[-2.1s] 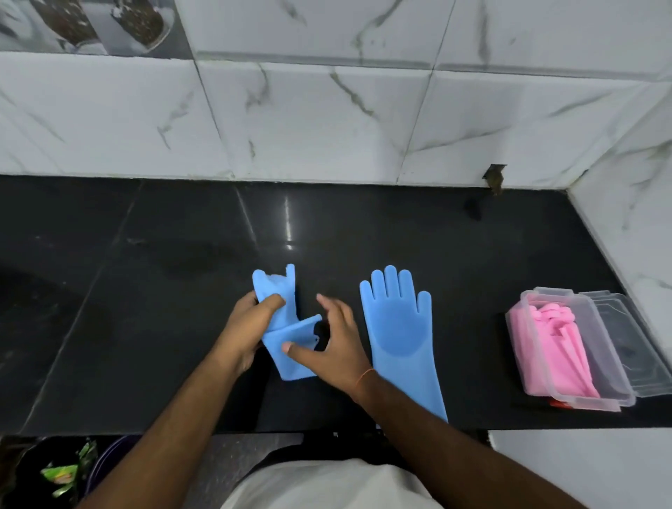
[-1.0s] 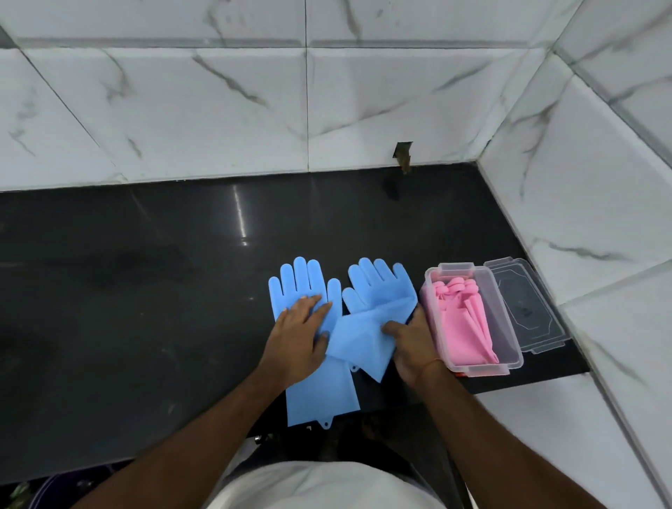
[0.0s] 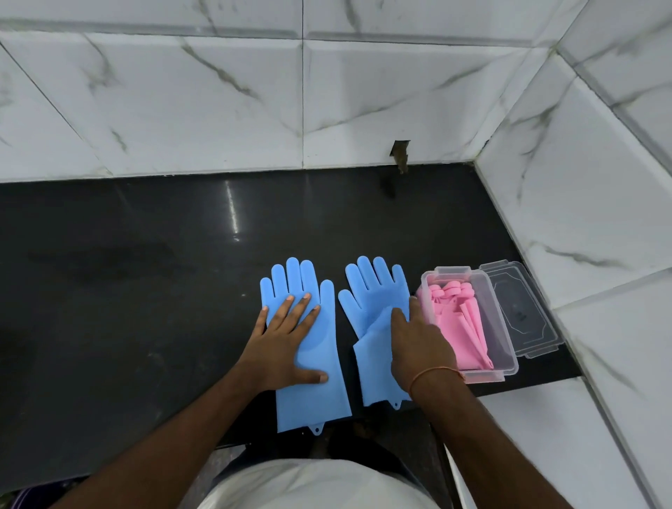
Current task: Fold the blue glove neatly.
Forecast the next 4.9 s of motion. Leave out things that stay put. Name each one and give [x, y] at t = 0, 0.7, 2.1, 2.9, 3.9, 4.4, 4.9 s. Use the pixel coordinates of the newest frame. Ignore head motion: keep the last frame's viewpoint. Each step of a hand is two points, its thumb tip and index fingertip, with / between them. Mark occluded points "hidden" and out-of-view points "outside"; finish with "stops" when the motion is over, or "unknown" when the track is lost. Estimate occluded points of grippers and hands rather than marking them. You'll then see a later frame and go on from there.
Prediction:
blue silicone glove: [378, 325] [384, 333] [384, 333] [350, 313] [302, 341] stops
left hand: [328, 374]/[314, 302] [328, 363]/[316, 303] [397, 291]/[398, 287] [335, 265]/[338, 269] [254, 298]/[257, 303] [252, 300]/[252, 305] [282, 405]/[269, 431]
right hand: [392, 346]/[393, 303] [358, 321]/[361, 288] [425, 400]/[437, 385] [364, 397]/[366, 394] [286, 429]/[277, 422] [290, 431]/[279, 424] [334, 401]/[347, 398]

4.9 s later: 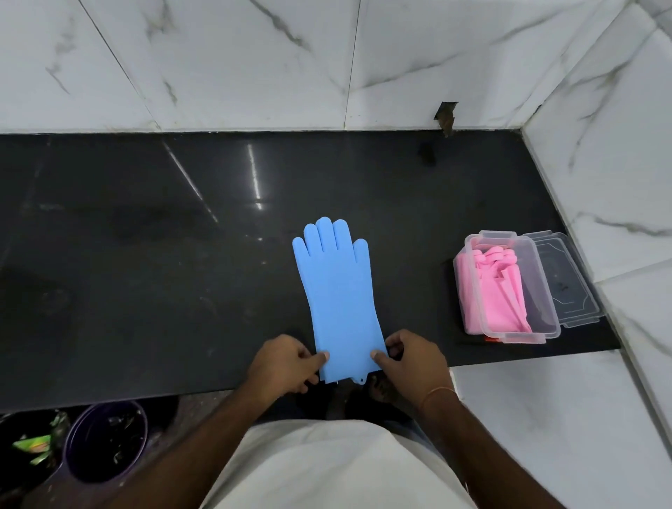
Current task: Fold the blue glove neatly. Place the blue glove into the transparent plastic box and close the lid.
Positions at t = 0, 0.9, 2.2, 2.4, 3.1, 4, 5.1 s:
blue silicone glove: [339, 299] [340, 300] [340, 278] [339, 279] [423, 243] [520, 284] [497, 286]
left hand: [324, 352]/[311, 374] [300, 338]/[319, 323] [323, 295]/[295, 270] [320, 293]/[301, 269] [406, 256]/[403, 222] [508, 265]/[473, 230] [512, 249]/[520, 253]
right hand: [373, 352]/[386, 350] [382, 325]/[370, 319] [356, 294]/[383, 272] [352, 293]/[364, 280] [446, 255]/[454, 240] [547, 292]/[563, 270] [507, 303]/[504, 282]

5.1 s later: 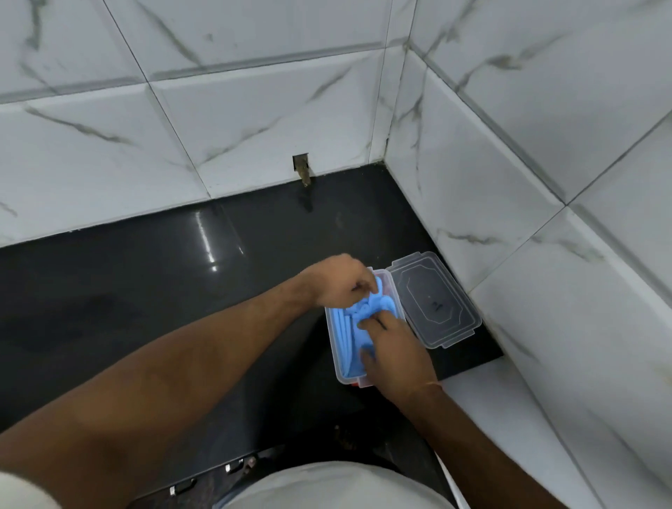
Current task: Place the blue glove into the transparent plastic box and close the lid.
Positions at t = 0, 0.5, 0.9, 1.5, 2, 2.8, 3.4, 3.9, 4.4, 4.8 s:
blue silicone glove: [355, 327] [195, 327] stops
transparent plastic box: [360, 330] [368, 331] [289, 313] [198, 333] stops
transparent plastic lid: [435, 300] [435, 300] [435, 300] [435, 300] [435, 300] [430, 296] [366, 256] [207, 311] [195, 328] [197, 331]
left hand: [358, 288]/[372, 287] [341, 272]/[326, 293] [233, 292]/[242, 311] [132, 355]/[148, 369] [189, 292]/[187, 269] [385, 265]/[384, 272] [313, 235]/[317, 229] [125, 312]/[142, 292] [146, 347]/[130, 327] [148, 344]/[136, 328]
right hand: [362, 344]/[358, 322] [383, 368]/[374, 390] [332, 333]/[323, 350] [257, 323]/[253, 342] [327, 324]/[322, 333] [454, 338]/[450, 341] [399, 301]/[401, 296] [267, 298]/[273, 294] [243, 314]/[251, 298] [244, 316]/[253, 303]

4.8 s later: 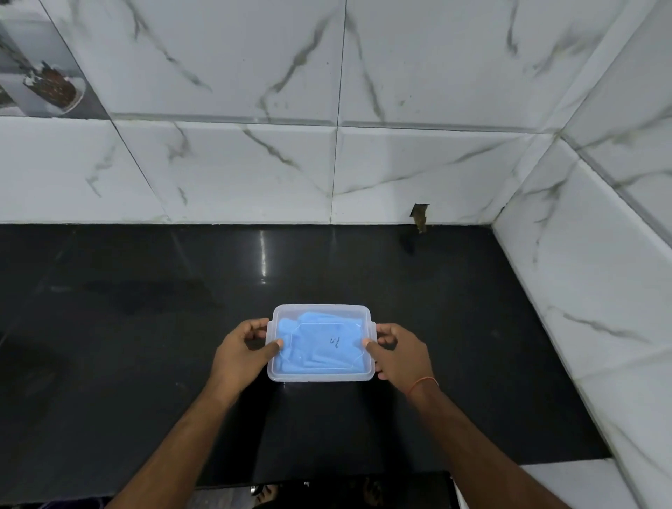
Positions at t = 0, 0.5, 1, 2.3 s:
left hand: [280, 342]/[272, 325] [282, 332]/[277, 331] [282, 335]/[277, 329] [305, 327]/[298, 294]
right hand: [367, 341]/[373, 331] [363, 336]/[373, 335] [367, 336]/[362, 328] [331, 328]/[332, 297]

